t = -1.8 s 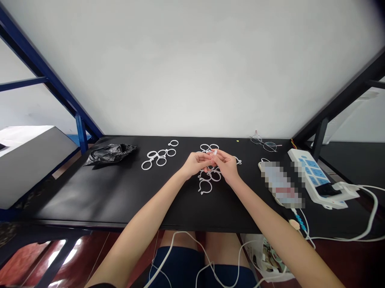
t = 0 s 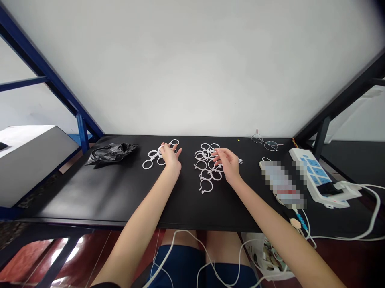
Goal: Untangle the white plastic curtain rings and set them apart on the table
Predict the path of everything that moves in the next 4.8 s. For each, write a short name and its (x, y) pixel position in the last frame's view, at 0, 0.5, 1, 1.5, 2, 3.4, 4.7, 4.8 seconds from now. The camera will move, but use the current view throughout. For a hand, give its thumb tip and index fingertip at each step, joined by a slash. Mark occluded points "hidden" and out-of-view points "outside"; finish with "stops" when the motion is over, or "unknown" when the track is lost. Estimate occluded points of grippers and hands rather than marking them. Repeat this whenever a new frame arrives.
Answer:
left hand: (167, 143)/(166, 142) (162, 145)/(162, 143) (172, 142)/(171, 138) (205, 160)/(202, 152) (207, 161)/(206, 160) (210, 154)/(203, 156) (212, 154)/(211, 153) (212, 154)/(211, 153)
right hand: (219, 150)/(215, 151) (219, 150)/(215, 152) (218, 151)/(215, 152) (219, 150)/(216, 151) (219, 150)/(216, 151) (218, 150)/(216, 152) (207, 159)/(208, 157) (208, 159)/(208, 157)

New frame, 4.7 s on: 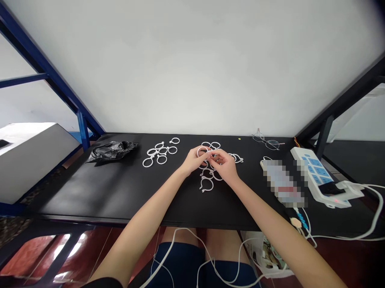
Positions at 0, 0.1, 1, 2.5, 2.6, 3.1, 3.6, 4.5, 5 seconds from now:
white plastic curtain ring: (203, 152) (203, 152) (203, 153) (202, 158) (201, 158) (201, 158) (201, 158) (199, 156) (174, 143)
left hand: (213, 153)/(212, 151) (213, 153)/(212, 152) (211, 152)/(207, 150) (203, 152)/(201, 159) (203, 152)/(200, 160) (202, 153)/(198, 161) (202, 153)/(197, 161) (200, 150)/(198, 159) (181, 140)/(178, 141)
right hand: (208, 158)/(209, 155) (208, 157)/(209, 156) (208, 159)/(209, 160) (203, 165)/(204, 169) (203, 165)/(204, 169) (201, 166)/(204, 171) (202, 166)/(203, 170) (201, 166)/(202, 166) (198, 171)/(198, 168)

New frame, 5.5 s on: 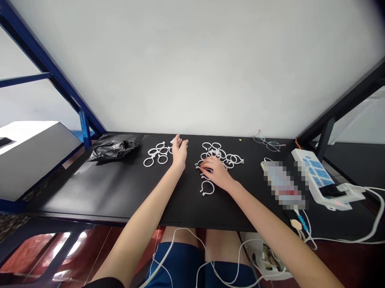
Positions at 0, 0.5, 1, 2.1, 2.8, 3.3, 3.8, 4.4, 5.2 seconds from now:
white plastic curtain ring: (202, 164) (201, 164) (201, 164) (202, 164) (201, 163) (207, 156) (208, 156) (192, 150) (189, 150)
white plastic curtain ring: (208, 187) (208, 187) (208, 187) (208, 187) (208, 187) (208, 187) (208, 187) (208, 187) (208, 173)
left hand: (186, 140)/(181, 134) (188, 141)/(171, 133) (187, 142)/(171, 136) (183, 142)/(176, 138) (189, 142)/(186, 139) (210, 150)/(209, 151) (213, 152)/(210, 154) (196, 144)/(194, 145) (191, 147)/(193, 142)
right hand: (201, 168)/(199, 170) (200, 170)/(200, 173) (201, 170)/(201, 173) (202, 168)/(201, 172) (202, 166)/(202, 169) (206, 160)/(205, 163) (212, 153)/(211, 155) (211, 162)/(207, 172) (209, 157)/(203, 159)

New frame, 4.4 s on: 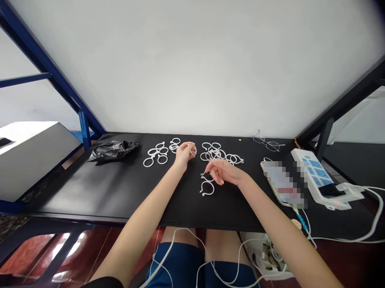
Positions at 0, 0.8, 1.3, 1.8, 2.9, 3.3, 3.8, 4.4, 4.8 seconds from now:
white plastic curtain ring: (192, 150) (189, 150) (190, 149) (194, 151) (197, 152) (199, 152) (201, 153) (204, 154) (205, 155)
white plastic curtain ring: (208, 188) (208, 173) stops
left hand: (196, 144)/(194, 145) (191, 147)/(193, 142) (191, 151)/(194, 141) (194, 147)/(196, 144) (197, 149)/(199, 145) (198, 149)/(201, 146) (202, 152)/(206, 150) (204, 153)/(209, 152) (206, 152)/(208, 149)
right hand: (211, 162)/(207, 172) (209, 157)/(203, 159) (210, 153)/(205, 158) (211, 152)/(206, 157) (211, 152)/(206, 157) (211, 152)/(206, 156) (212, 152)/(206, 156) (209, 156)/(207, 155) (206, 162)/(207, 156)

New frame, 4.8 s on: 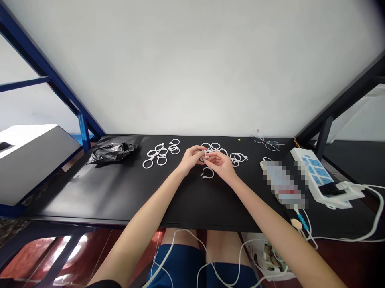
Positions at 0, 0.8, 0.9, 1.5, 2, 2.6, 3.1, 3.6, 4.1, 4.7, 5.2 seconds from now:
left hand: (205, 153)/(207, 150) (208, 154)/(209, 151) (207, 155)/(209, 151) (209, 158)/(210, 151) (211, 156)/(209, 151) (206, 158)/(206, 146) (211, 165)/(214, 148) (210, 164)/(214, 149) (211, 162)/(213, 150) (210, 162)/(213, 150) (213, 162)/(212, 156)
right hand: (205, 162)/(206, 156) (205, 162)/(206, 155) (206, 162)/(206, 155) (209, 162)/(205, 156) (210, 160)/(205, 156) (212, 157)/(207, 152) (211, 158)/(207, 154) (210, 158)/(208, 152) (214, 153)/(211, 150) (208, 157)/(208, 153) (209, 157)/(210, 154)

